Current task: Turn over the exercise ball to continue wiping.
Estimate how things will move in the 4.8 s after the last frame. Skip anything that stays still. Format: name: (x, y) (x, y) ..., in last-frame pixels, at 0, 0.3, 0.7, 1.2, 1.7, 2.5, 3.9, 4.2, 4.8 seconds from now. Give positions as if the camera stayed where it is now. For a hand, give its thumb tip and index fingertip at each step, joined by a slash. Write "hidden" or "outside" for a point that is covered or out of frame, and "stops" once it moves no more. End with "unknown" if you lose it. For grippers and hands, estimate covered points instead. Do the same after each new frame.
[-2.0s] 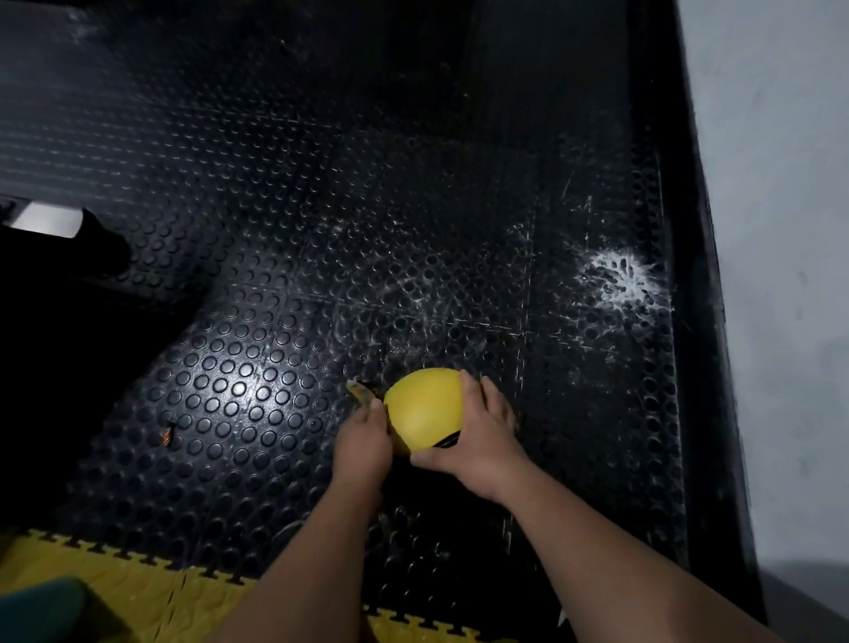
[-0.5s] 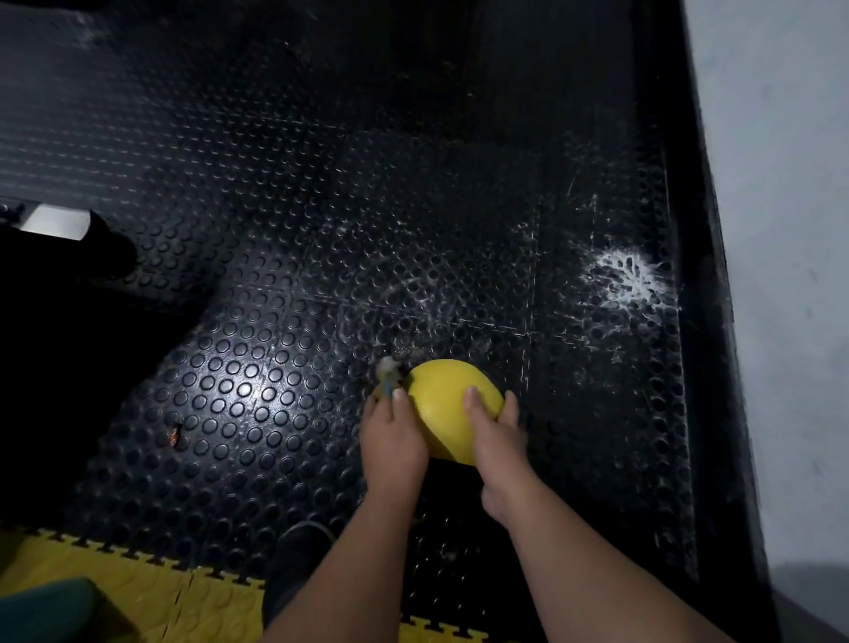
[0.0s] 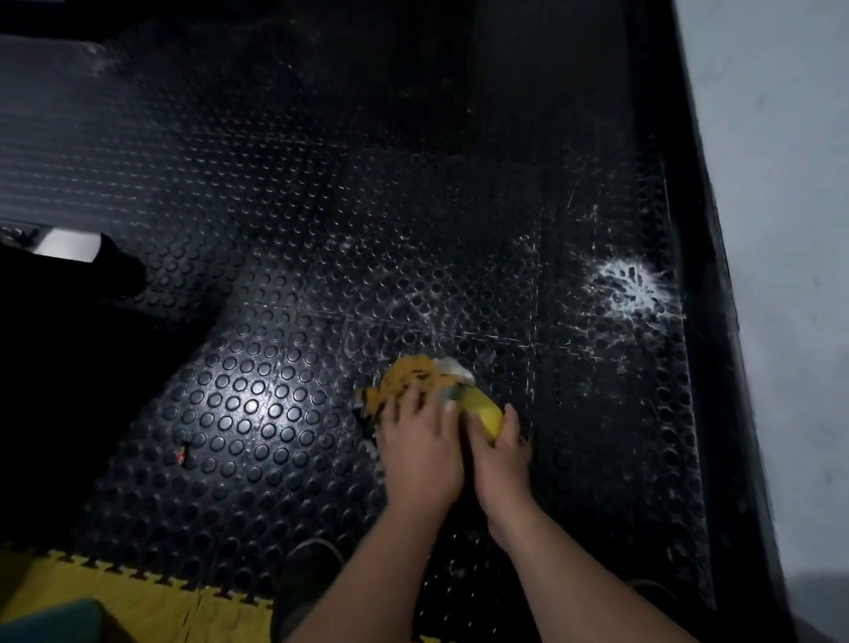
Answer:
yellow and black exercise ball: (458, 427) (442, 438) (449, 435) (434, 450) (438, 453) (445, 449) (443, 450) (444, 448) (447, 444)
left hand: (438, 396)/(436, 379) (416, 392)/(417, 392) (449, 407)/(451, 391) (402, 383)/(406, 401) (413, 390)/(420, 395) (431, 395)/(434, 386) (408, 395)/(413, 390) (428, 389)/(433, 386) (453, 401)/(454, 394)
right hand: (472, 408)/(508, 398) (446, 432)/(487, 402) (451, 431)/(484, 396) (435, 435)/(470, 394) (437, 443)/(470, 397) (435, 443)/(488, 387) (428, 445)/(483, 384) (431, 445)/(479, 384) (455, 437)/(472, 400)

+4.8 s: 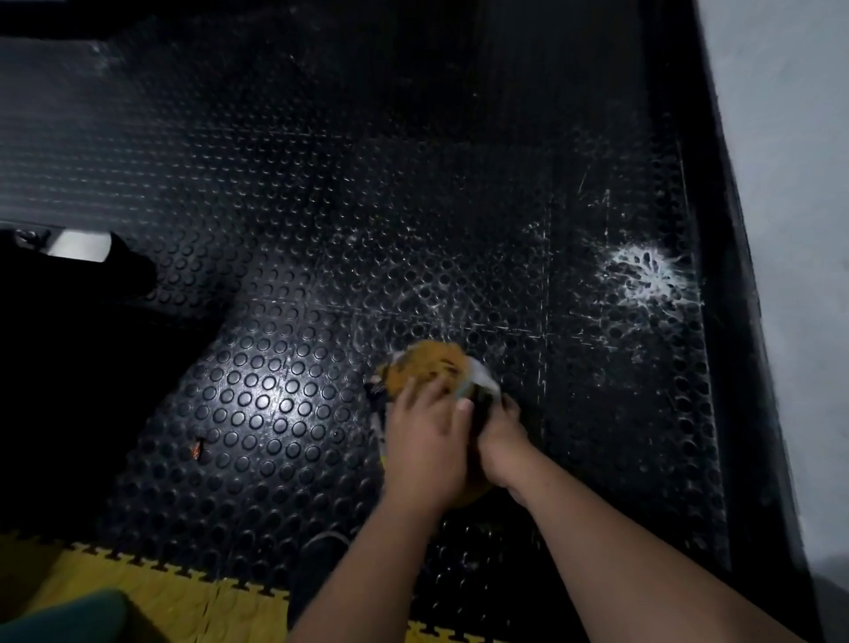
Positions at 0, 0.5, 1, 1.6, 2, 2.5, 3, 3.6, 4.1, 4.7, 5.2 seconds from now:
yellow and black exercise ball: (458, 437) (450, 439) (445, 437) (443, 443) (438, 448) (448, 441) (440, 443) (434, 451) (434, 444) stops
orange patterned cleaning rag: (430, 377) (429, 380) (408, 368) (421, 381) (431, 402) (468, 388) (479, 380) (435, 399) (461, 394) (464, 399) (466, 400)
left hand: (462, 395)/(463, 388) (442, 404)/(440, 385) (407, 385)/(414, 388) (454, 446)/(408, 367) (463, 462)/(365, 395) (484, 464)/(401, 394) (477, 466)/(390, 390) (468, 468)/(399, 399) (472, 470)/(392, 393) (461, 461)/(385, 389) (459, 463)/(380, 391)
right hand: (466, 431)/(482, 393) (444, 429)/(480, 377) (428, 429)/(477, 373) (421, 379)/(420, 350) (410, 423)/(417, 379) (485, 364)/(479, 380) (496, 366)/(484, 371) (425, 403)/(435, 382) (471, 385)/(467, 396) (473, 401)/(469, 404) (484, 392)/(476, 403)

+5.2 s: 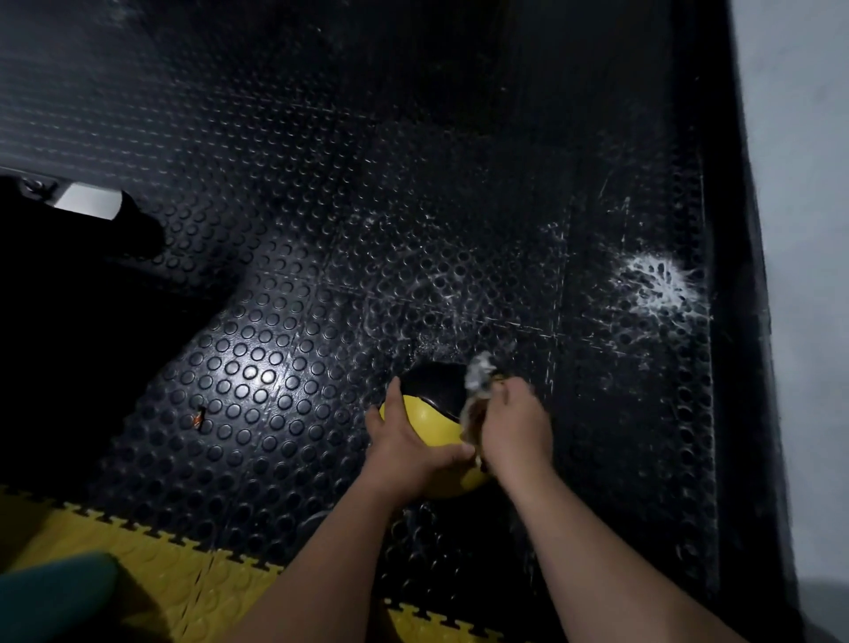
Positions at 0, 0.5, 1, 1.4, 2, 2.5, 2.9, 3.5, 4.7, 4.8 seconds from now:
yellow and black exercise ball: (442, 428) (445, 428) (441, 429) (458, 428) (457, 428) (467, 435) (469, 437) (462, 441) (478, 438) (469, 440)
orange patterned cleaning rag: (480, 391) (483, 389) (506, 442) (513, 442) (486, 387) (504, 397) (490, 394) (464, 394) (521, 413) (502, 387)
left hand: (471, 453)/(394, 375) (478, 454)/(400, 374) (454, 452)/(387, 373) (466, 443)/(422, 396) (485, 454)/(407, 384) (499, 465)/(418, 386) (499, 467)/(421, 387) (483, 466)/(420, 406) (508, 479)/(433, 385) (500, 483)/(428, 387)
right hand: (500, 385)/(490, 395) (501, 378)/(493, 388) (520, 431)/(496, 426) (539, 408)/(524, 419) (502, 380)/(493, 375) (507, 368)/(499, 381) (502, 359)/(492, 375) (436, 391)/(434, 379) (527, 369)/(517, 391) (490, 373)/(485, 385)

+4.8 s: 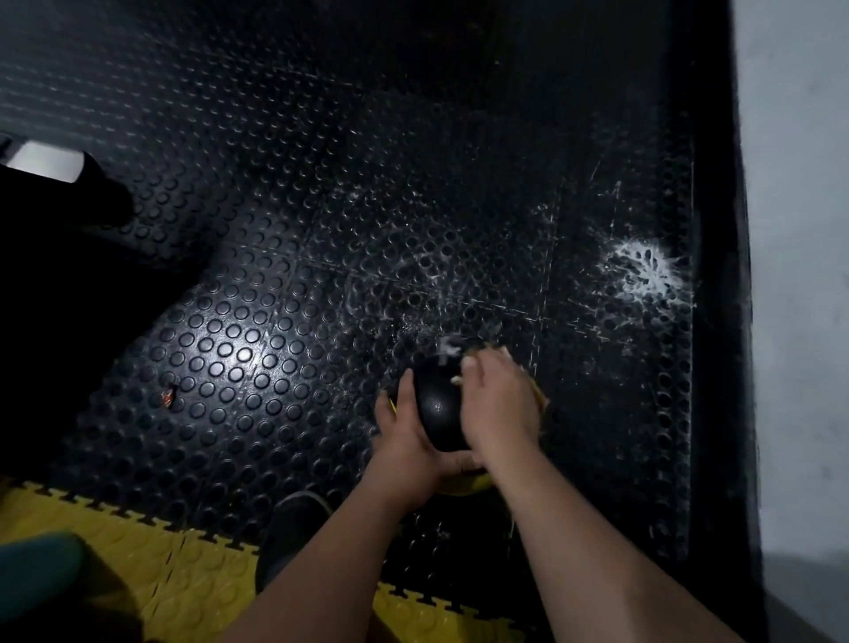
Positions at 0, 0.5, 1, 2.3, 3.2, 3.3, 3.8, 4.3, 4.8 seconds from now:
yellow and black exercise ball: (451, 422) (452, 430) (464, 428) (436, 418) (443, 424) (430, 421) (448, 430) stops
orange patterned cleaning rag: (486, 369) (473, 370) (492, 378) (462, 377) (449, 362) (461, 378) (466, 373) (462, 363) (501, 418)
left hand: (481, 464)/(410, 367) (489, 473)/(415, 376) (488, 481)/(422, 373) (448, 450)/(418, 358) (467, 478)/(419, 367) (449, 448)/(417, 363) (468, 490)/(421, 374) stops
right hand: (473, 354)/(469, 366) (438, 353)/(437, 362) (479, 349)/(477, 364) (440, 396)/(444, 365) (473, 346)/(465, 357) (445, 387)/(453, 365) (468, 352)/(464, 369) (478, 357)/(469, 372) (487, 353)/(482, 373)

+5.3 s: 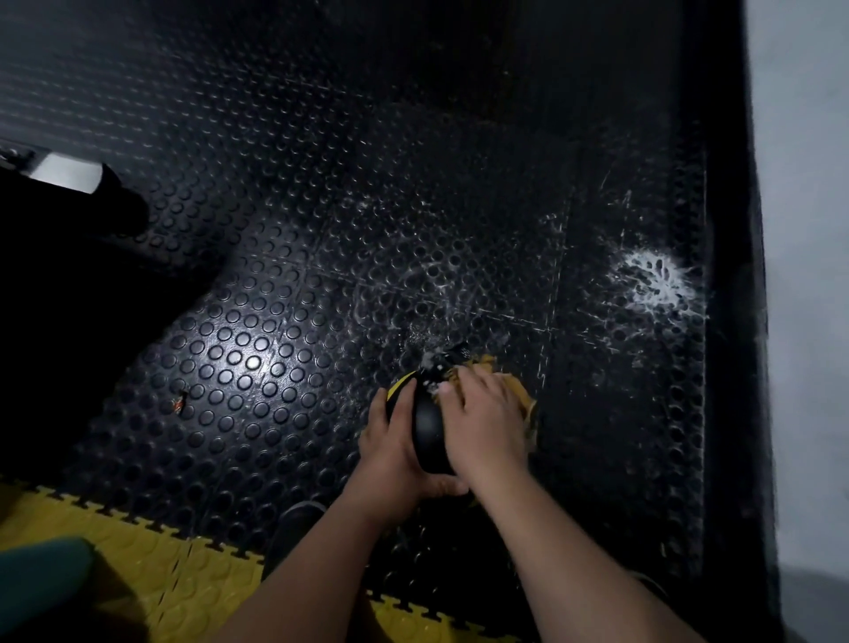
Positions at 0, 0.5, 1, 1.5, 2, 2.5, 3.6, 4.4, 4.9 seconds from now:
yellow and black exercise ball: (443, 427) (446, 431) (452, 428) (435, 422) (449, 422) (445, 422) (429, 410) (439, 412) (441, 414)
orange patterned cleaning rag: (478, 382) (465, 370) (493, 375) (460, 381) (498, 382) (502, 389) (463, 370) (496, 389) (512, 423)
left hand: (466, 491)/(413, 376) (470, 482)/(418, 373) (477, 477)/(420, 373) (463, 465)/(407, 367) (478, 469)/(419, 369) (475, 467)/(415, 366) (454, 434)/(377, 371) (467, 431)/(382, 369) (464, 430)/(383, 369)
right hand: (449, 380)/(455, 369) (478, 368)/(470, 378) (504, 366)/(486, 384) (452, 388)/(460, 362) (508, 386)/(505, 382) (511, 384)/(489, 389) (473, 373)/(461, 368) (506, 396)/(492, 399) (510, 392)/(500, 404)

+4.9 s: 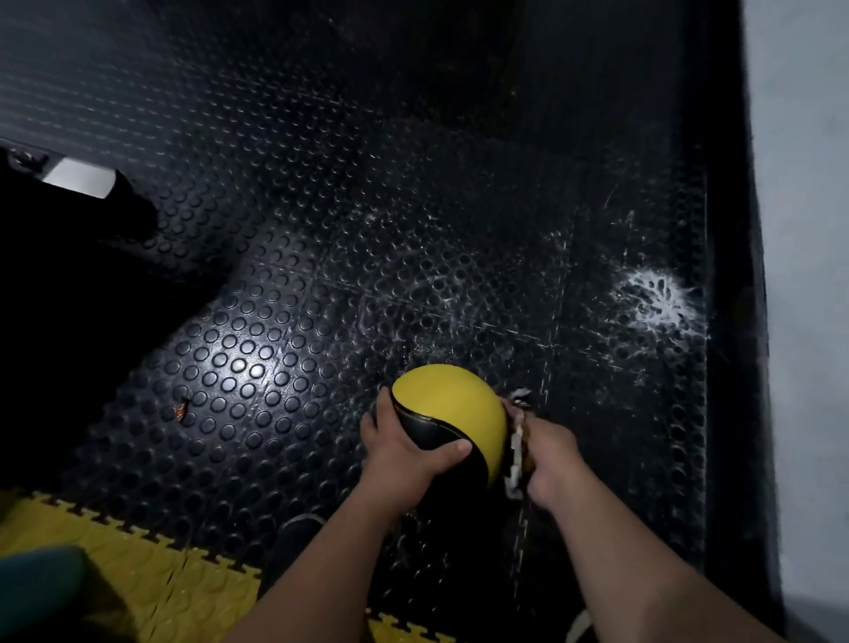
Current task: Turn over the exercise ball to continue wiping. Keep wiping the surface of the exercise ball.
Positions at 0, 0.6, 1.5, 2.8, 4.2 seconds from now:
yellow and black exercise ball: (446, 428) (448, 427) (448, 432) (442, 453) (454, 446)
orange patterned cleaning rag: (516, 439) (514, 423) (475, 388) (446, 409) (486, 397)
left hand: (469, 445)/(388, 382) (472, 454)/(390, 384) (474, 478)/(391, 392) (451, 481)/(398, 405) (468, 474)/(397, 388)
right hand: (515, 408)/(504, 420) (513, 391)/(500, 401) (492, 380)/(480, 394) (424, 401)/(427, 385) (497, 399)/(486, 394)

